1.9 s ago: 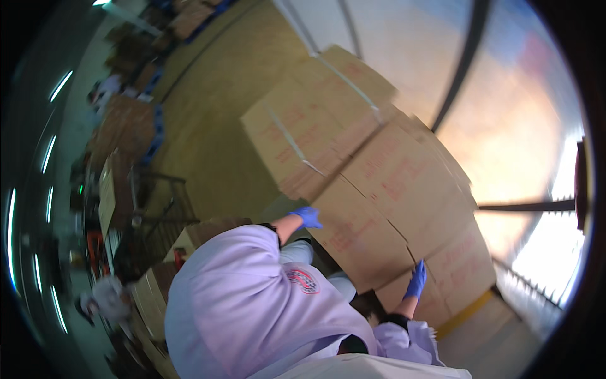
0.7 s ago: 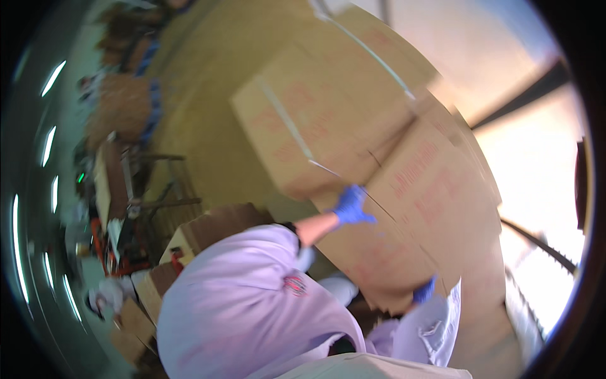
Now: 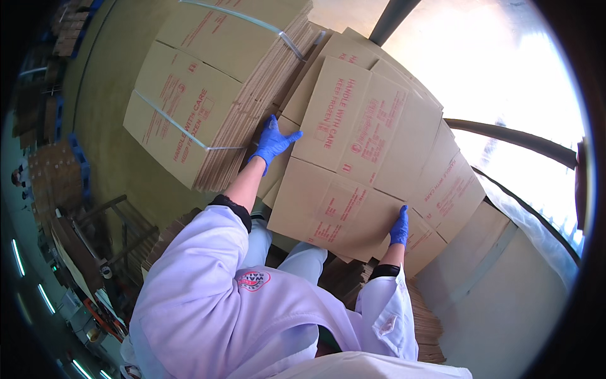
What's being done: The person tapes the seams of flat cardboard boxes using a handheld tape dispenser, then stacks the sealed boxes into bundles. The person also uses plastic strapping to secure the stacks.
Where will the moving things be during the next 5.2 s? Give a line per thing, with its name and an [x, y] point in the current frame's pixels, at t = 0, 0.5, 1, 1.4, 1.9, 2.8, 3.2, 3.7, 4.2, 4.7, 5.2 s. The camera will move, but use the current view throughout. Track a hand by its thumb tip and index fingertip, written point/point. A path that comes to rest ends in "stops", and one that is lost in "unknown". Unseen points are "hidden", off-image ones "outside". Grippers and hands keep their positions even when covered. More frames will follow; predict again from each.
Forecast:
loose stack of flat cardboard boxes: [355, 159] [345, 161] [345, 169] [343, 191] [492, 171] [487, 223] [487, 257] [434, 228] stops
left hand: [301, 134]/[273, 115] [299, 158]/[284, 159] [298, 149]/[288, 139] [287, 169]/[282, 162] [341, 143]/[343, 92] [470, 174]/[457, 152] [502, 207]/[489, 202] [269, 242]/[254, 218] [206, 256]/[204, 250] [172, 270]/[175, 264] [185, 291]/[192, 302]
right hand: [402, 204]/[394, 205] [388, 207]/[388, 209] [383, 214]/[379, 213] [377, 239]/[384, 233] [449, 268]/[459, 247] [507, 276]/[503, 266] [506, 295]/[499, 286] [393, 236]/[414, 237] [298, 153]/[332, 126] [149, 167]/[152, 140] [129, 129]/[135, 116]

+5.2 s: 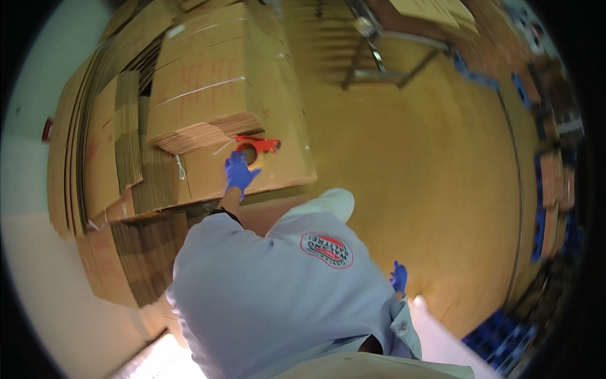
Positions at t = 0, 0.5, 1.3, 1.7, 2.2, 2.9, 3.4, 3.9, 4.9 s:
red tape dispenser with clear tape: [250, 151] [254, 158] [428, 236] [370, 295] [355, 283] [361, 313] [357, 313] [350, 323] [359, 318]
left hand: [256, 169]/[242, 156] [273, 167]/[255, 167] [415, 224]/[387, 226] [386, 298]/[382, 289] [369, 314]/[364, 308] [350, 319]/[348, 316] [319, 365]/[314, 368] [330, 361]/[329, 364] [338, 357]/[335, 357]
right hand: [395, 262]/[397, 265] [407, 157]/[409, 156] [404, 224]/[391, 233] [348, 290]/[332, 294] [328, 271]/[320, 284] [341, 296]/[326, 312] [341, 304]/[330, 303] [333, 315]/[326, 314] [347, 311]/[321, 310]

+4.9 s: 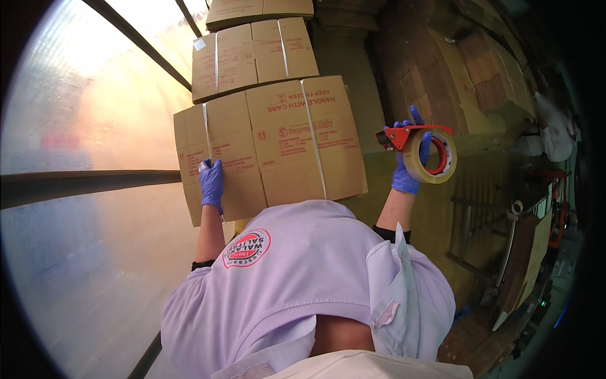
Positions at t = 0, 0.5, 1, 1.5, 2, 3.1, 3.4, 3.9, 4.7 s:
red tape dispenser with clear tape: [424, 152] [429, 171] [427, 187] [343, 125] [440, 144] [415, 43] [389, 16] [339, 22] [307, 40]
left hand: [220, 160]/[214, 158] [265, 145]/[250, 127] [295, 123]/[290, 113] [231, 130]/[228, 124] [321, 109]/[318, 109] [335, 123]/[332, 124] [327, 85]/[324, 87] [296, 71]/[290, 73] [246, 73]/[245, 78]
right hand: [432, 137]/[411, 110] [437, 154]/[427, 144] [426, 170]/[421, 166] [321, 118]/[327, 114] [427, 134]/[429, 129] [404, 43]/[399, 43] [377, 14]/[372, 18] [329, 23]/[326, 30] [298, 45]/[299, 48]

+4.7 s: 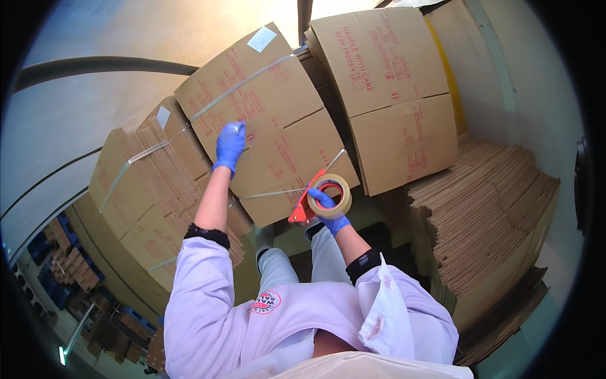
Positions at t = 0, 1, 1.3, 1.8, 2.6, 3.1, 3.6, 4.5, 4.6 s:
red tape dispenser with clear tape: [325, 198] [329, 249] [288, 338] [172, 348] [190, 324] [190, 322] [191, 316] [176, 361] [165, 339]
bundle of flat cardboard boxes with white label: [268, 128] [252, 209] outside [116, 303] [140, 283] [140, 282] [138, 285] [134, 332] [134, 332]
flat cardboard box with white label: [268, 128] [261, 219] [152, 377] [116, 302] [137, 282] [137, 280] [134, 282] [136, 330] [136, 330]
white plastic strap: [298, 189] [283, 261] [213, 330] [150, 368] [167, 338] [157, 304] [157, 275] [163, 299] [168, 283]
white plastic strap: [241, 83] [268, 240] hidden [42, 251] [92, 290] [92, 286] [88, 270] hidden hidden
left hand: [244, 126]/[243, 124] [244, 225]/[228, 226] unknown
right hand: [310, 188]/[310, 188] [311, 249]/[312, 243] [263, 337]/[260, 327] [175, 353]/[166, 356] [177, 332]/[175, 318] [174, 320]/[166, 309] [176, 308]/[174, 306] [174, 368]/[174, 361] [179, 360]/[165, 349]

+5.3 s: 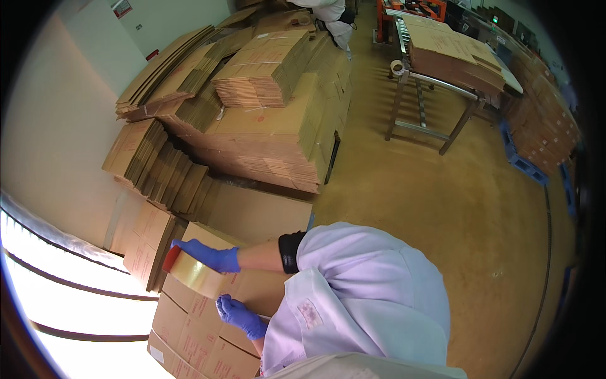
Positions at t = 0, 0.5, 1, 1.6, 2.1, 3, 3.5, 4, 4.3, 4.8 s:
red tape dispenser with clear tape: [192, 271] [197, 284] [244, 225] [407, 234] [451, 241] [451, 248] [383, 280] [316, 309] [226, 359] [186, 355]
white plastic strap: [216, 300] [223, 311] [225, 277] [264, 245] [302, 271] [292, 284] [292, 284] hidden hidden hidden
white plastic strap: hidden hidden hidden hidden hidden hidden hidden outside [187, 372] outside
left hand: [225, 299]/[227, 299] [230, 304]/[232, 303] [230, 300]/[236, 303] [291, 282]/[294, 273] [402, 283]/[400, 262] [458, 276]/[459, 242] [181, 347]/[161, 359] [198, 347]/[194, 338] [197, 374]/[195, 365] [202, 374]/[205, 369]
right hand: [174, 243]/[173, 261] [176, 252]/[175, 272] [225, 209]/[224, 219] [396, 222]/[403, 217] [461, 217]/[451, 216] [462, 226]/[452, 224] [369, 270]/[368, 270] [291, 305]/[293, 300] [203, 361]/[205, 360] [166, 350]/[169, 357]

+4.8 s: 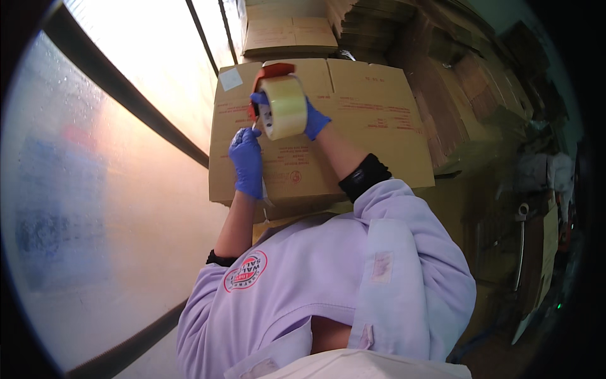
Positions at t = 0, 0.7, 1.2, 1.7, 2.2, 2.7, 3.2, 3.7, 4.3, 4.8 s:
red tape dispenser with clear tape: [279, 104] [304, 104] [411, 115] [441, 155] [460, 174] [444, 167] [428, 109] [397, 138] [430, 158] [494, 213]
flat cardboard box with white label: [317, 131] [317, 131] [317, 131] [317, 131] [317, 131] [317, 131] [317, 131] [317, 131] [316, 120] [353, 70]
white plastic strap: [256, 133] [227, 128] [197, 214] [283, 225] stops
left hand: [250, 133]/[257, 134] [222, 133]/[227, 140] [192, 215]/[187, 204] [402, 160]/[389, 151] [416, 165]/[413, 160] [381, 171]/[372, 135] [372, 189]/[352, 137] [375, 186]/[353, 139] [363, 192]/[347, 140] [325, 58]/[338, 37]
right hand: [278, 79]/[257, 87] [288, 87]/[290, 84] [408, 91]/[403, 94] [444, 126]/[435, 131] [457, 157]/[452, 149] [439, 149]/[433, 135] [425, 86]/[435, 77] [384, 117]/[393, 115] [421, 154]/[414, 140] [501, 203]/[498, 190]

